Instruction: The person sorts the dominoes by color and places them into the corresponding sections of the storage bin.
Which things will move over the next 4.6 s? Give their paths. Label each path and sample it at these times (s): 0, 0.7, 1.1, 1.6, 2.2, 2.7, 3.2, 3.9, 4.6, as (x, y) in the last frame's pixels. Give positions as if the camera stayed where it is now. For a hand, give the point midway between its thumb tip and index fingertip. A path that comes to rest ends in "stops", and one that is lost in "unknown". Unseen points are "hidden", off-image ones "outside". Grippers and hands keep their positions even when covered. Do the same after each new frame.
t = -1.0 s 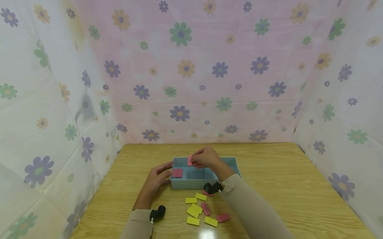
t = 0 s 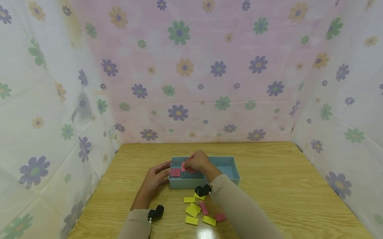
right hand: (187, 166) (186, 167) (187, 167) (188, 169) (185, 167) (188, 167) (187, 162) (203, 167) (213, 180)

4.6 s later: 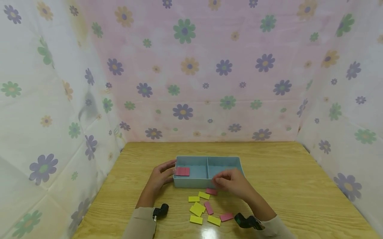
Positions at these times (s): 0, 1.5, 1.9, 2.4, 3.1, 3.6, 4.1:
pink domino: (212, 191) (216, 198) stops
right hand: (218, 180) (220, 197) (218, 199) (217, 200) (219, 201) (219, 200) (218, 196)

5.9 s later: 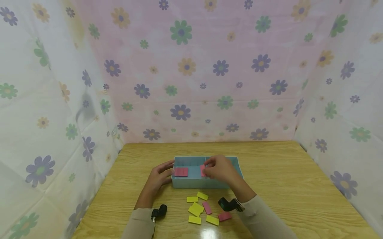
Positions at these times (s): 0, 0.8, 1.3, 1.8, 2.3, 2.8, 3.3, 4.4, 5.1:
pink domino: (203, 171) (198, 163) (195, 161) (192, 162) (192, 164) (191, 166) (192, 167) (192, 172) (190, 173)
right hand: (206, 169) (202, 161) (198, 159) (195, 161) (195, 164) stops

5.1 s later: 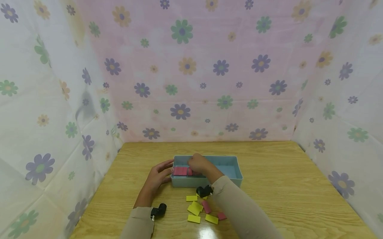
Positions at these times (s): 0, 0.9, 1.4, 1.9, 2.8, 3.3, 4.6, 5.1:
pink domino: (206, 207) (206, 207) (206, 207) (206, 207) (206, 207) (206, 207) (211, 201) (213, 200)
right hand: (193, 164) (188, 166) (193, 162) (208, 172) (214, 199) (210, 205) (215, 205) (216, 204)

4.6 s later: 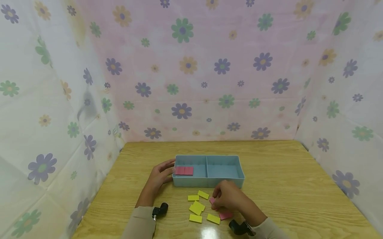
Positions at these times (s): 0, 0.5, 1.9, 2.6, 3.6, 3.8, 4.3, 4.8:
pink domino: (212, 200) (215, 200) (214, 193) (213, 178) (207, 166) (206, 164) (203, 163) (201, 163)
right hand: (216, 205) (218, 204) (217, 193) (216, 177) (210, 165) (209, 163) (206, 163) (204, 163)

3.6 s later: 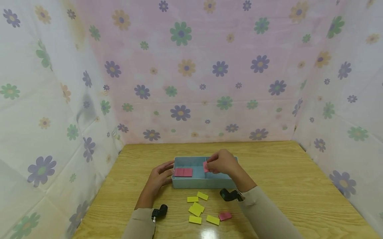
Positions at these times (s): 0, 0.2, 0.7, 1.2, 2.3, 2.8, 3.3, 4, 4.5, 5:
pink domino: (206, 167) (205, 165) (202, 164) (200, 164) (198, 165) (197, 173) (198, 174) (195, 173) stops
right hand: (209, 166) (208, 164) (205, 164) (203, 164) (201, 164) (201, 162) (196, 165) (194, 166) (193, 172) (193, 176)

